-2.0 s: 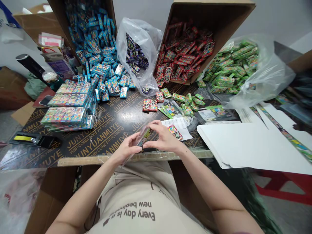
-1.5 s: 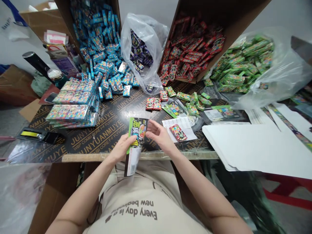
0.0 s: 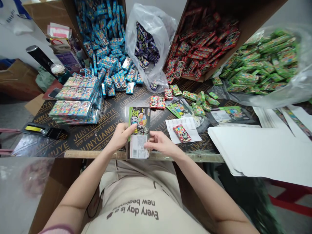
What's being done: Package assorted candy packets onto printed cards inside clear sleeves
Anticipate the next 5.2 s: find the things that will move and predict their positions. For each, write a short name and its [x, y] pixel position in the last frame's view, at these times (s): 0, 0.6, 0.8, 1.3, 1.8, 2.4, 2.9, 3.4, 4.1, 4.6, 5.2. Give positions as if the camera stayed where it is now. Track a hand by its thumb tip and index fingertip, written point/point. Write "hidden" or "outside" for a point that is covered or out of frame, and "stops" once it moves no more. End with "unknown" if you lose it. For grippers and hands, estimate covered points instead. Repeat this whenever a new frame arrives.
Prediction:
clear sleeve with printed card: [139, 133] [153, 133] [153, 134] [150, 136] [156, 141] [148, 139] [123, 128] [123, 133] [116, 140] [120, 138] [124, 134]
blue candy packet: [130, 88] [130, 88] [130, 88] [130, 88] [130, 88] [130, 88] [130, 88] [129, 99] [146, 127] [144, 136] hidden
left hand: [138, 126]/[138, 132] [148, 133]/[147, 130] [148, 129]/[147, 122] [148, 126]/[147, 122] [153, 130]/[150, 129] [141, 129]/[142, 129] [110, 134]/[107, 130] [138, 141]/[137, 124] [144, 132]/[139, 121] [132, 145]/[134, 121] [135, 141]/[134, 118]
right hand: [144, 142]/[141, 136] [155, 124]/[157, 117] [159, 118]/[159, 118] [158, 120]/[160, 120] [161, 128]/[160, 127] [158, 137]/[160, 122] [136, 114]/[138, 104] [127, 103]/[128, 94] [147, 136]/[148, 116] [145, 144]/[140, 127] [148, 117]/[149, 102]

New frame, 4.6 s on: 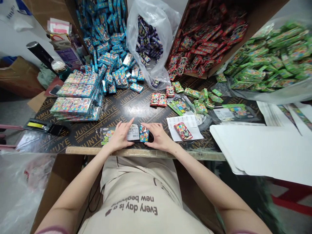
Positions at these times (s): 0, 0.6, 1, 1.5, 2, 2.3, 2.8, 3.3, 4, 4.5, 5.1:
clear sleeve with printed card: [120, 135] [125, 131] [123, 132] [124, 133] [124, 133] [124, 133] [123, 133] [126, 132] [125, 133] [127, 134] [133, 132]
red candy packet: [155, 99] [155, 99] [143, 115] [155, 114] [155, 114] [155, 114] [155, 114] [155, 114] [144, 127] [151, 130] hidden
purple candy packet: [155, 83] [155, 83] [155, 83] [153, 84] [151, 84] [144, 112] [148, 128] hidden hidden hidden hidden
left hand: [133, 142]/[134, 118] [136, 139]/[135, 115] [138, 127]/[134, 116] [146, 113]/[144, 106] [138, 108]/[138, 105] [143, 110]/[141, 115] [136, 140]/[137, 119] [138, 139]/[136, 114] [147, 124]/[146, 128] [133, 142]/[136, 120] [140, 139]/[137, 117]
right hand: [146, 142]/[141, 124] [148, 114]/[150, 99] [147, 109]/[143, 107] [153, 86]/[150, 85] [153, 80]/[151, 78] [144, 108]/[143, 100] [149, 135]/[149, 119] [146, 137]/[147, 117] [146, 141]/[149, 111] [151, 138]/[150, 121] [167, 118]/[170, 107]

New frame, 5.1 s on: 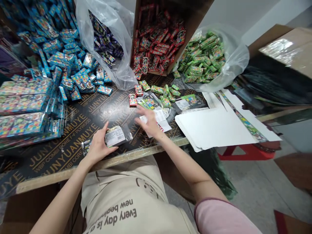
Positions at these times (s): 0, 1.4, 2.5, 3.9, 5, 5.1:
clear sleeve with printed card: [107, 139] [100, 146] [120, 136] [121, 140] stops
green candy packet: [166, 101] [125, 139] hidden hidden hidden hidden
white sticker sheet: [160, 121] [160, 121] [160, 121] [154, 124] stops
left hand: [116, 145]/[109, 122] [126, 140]/[124, 136] [106, 123]/[116, 123] [114, 129]/[121, 127] [117, 127]/[121, 129] [117, 127]/[121, 129]
right hand: [138, 118]/[139, 107] [123, 151]/[121, 128] [121, 111]/[129, 101] [153, 112]/[152, 111] [142, 120]/[142, 119] [142, 120]/[142, 120]

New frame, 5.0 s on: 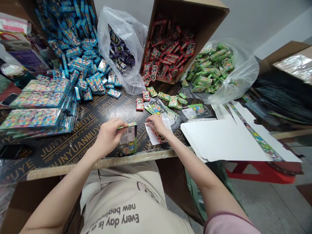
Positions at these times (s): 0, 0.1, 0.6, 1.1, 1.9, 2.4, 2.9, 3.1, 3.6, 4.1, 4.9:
clear sleeve with printed card: [127, 138] [127, 139] [127, 139] [126, 139] [122, 142] [109, 136] [100, 135] [115, 132] [116, 140] [116, 136] [106, 145]
white sticker sheet: [158, 131] [158, 131] [159, 131] [157, 133] [157, 133] [157, 133] [156, 133] [150, 132] stops
left hand: [124, 127]/[127, 130] [124, 127]/[127, 130] [124, 127]/[127, 129] [125, 129]/[125, 132] [125, 130]/[122, 133] [110, 134]/[108, 123] [118, 137]/[117, 132] [113, 124]/[113, 115] [122, 129]/[122, 126] [120, 138]/[123, 136] [119, 137]/[114, 137]
right hand: [147, 124]/[147, 123] [147, 124]/[147, 124] [148, 123]/[146, 125] [147, 116]/[152, 115] [121, 129]/[120, 113] [152, 115]/[152, 112] [154, 122]/[152, 124] [149, 119]/[151, 111] [128, 124]/[131, 112] [134, 144]/[130, 132] [114, 131]/[120, 132]

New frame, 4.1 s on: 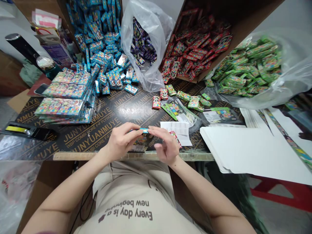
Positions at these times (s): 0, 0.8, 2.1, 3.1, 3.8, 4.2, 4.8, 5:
clear sleeve with printed card: [142, 133] [133, 140] [74, 134] [76, 131] stops
clear sleeve with printed card: hidden hidden hidden hidden [133, 141] [135, 143] [137, 146] [129, 134]
left hand: [141, 135]/[144, 133] [139, 134]/[135, 134] [90, 147]/[93, 143] [124, 138]/[121, 125] [141, 153]/[148, 137] [140, 158]/[143, 135] [137, 136]/[133, 144] [130, 126]/[129, 133]
right hand: [155, 143]/[154, 130] [135, 127]/[140, 129] [131, 139]/[128, 133] unknown

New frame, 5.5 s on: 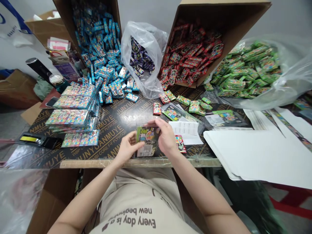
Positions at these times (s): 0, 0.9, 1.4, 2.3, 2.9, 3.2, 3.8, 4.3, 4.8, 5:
clear sleeve with printed card: [147, 140] [145, 145] [147, 146] [126, 137] [119, 140] [126, 138] [126, 141] [124, 144] [124, 145] [119, 144]
blue candy packet: [132, 98] [132, 98] [132, 98] [132, 97] [133, 132] [149, 129] [148, 140] [148, 139] [146, 145] [145, 148]
left hand: [143, 141]/[143, 135] [143, 139]/[144, 137] [143, 143]/[144, 142] [107, 137]/[105, 139] [135, 132]/[135, 137] [138, 144]/[134, 126] [132, 148]/[135, 125] [137, 151]/[140, 132] [138, 151]/[142, 139] [137, 144]/[139, 129]
right hand: [156, 118]/[149, 123] [154, 137]/[151, 134] [155, 139]/[152, 138] [132, 104]/[134, 94] [133, 135]/[132, 120] [146, 138]/[147, 121] [151, 148]/[143, 131] [149, 146]/[144, 130] [148, 153]/[141, 136] [149, 155]/[139, 137]

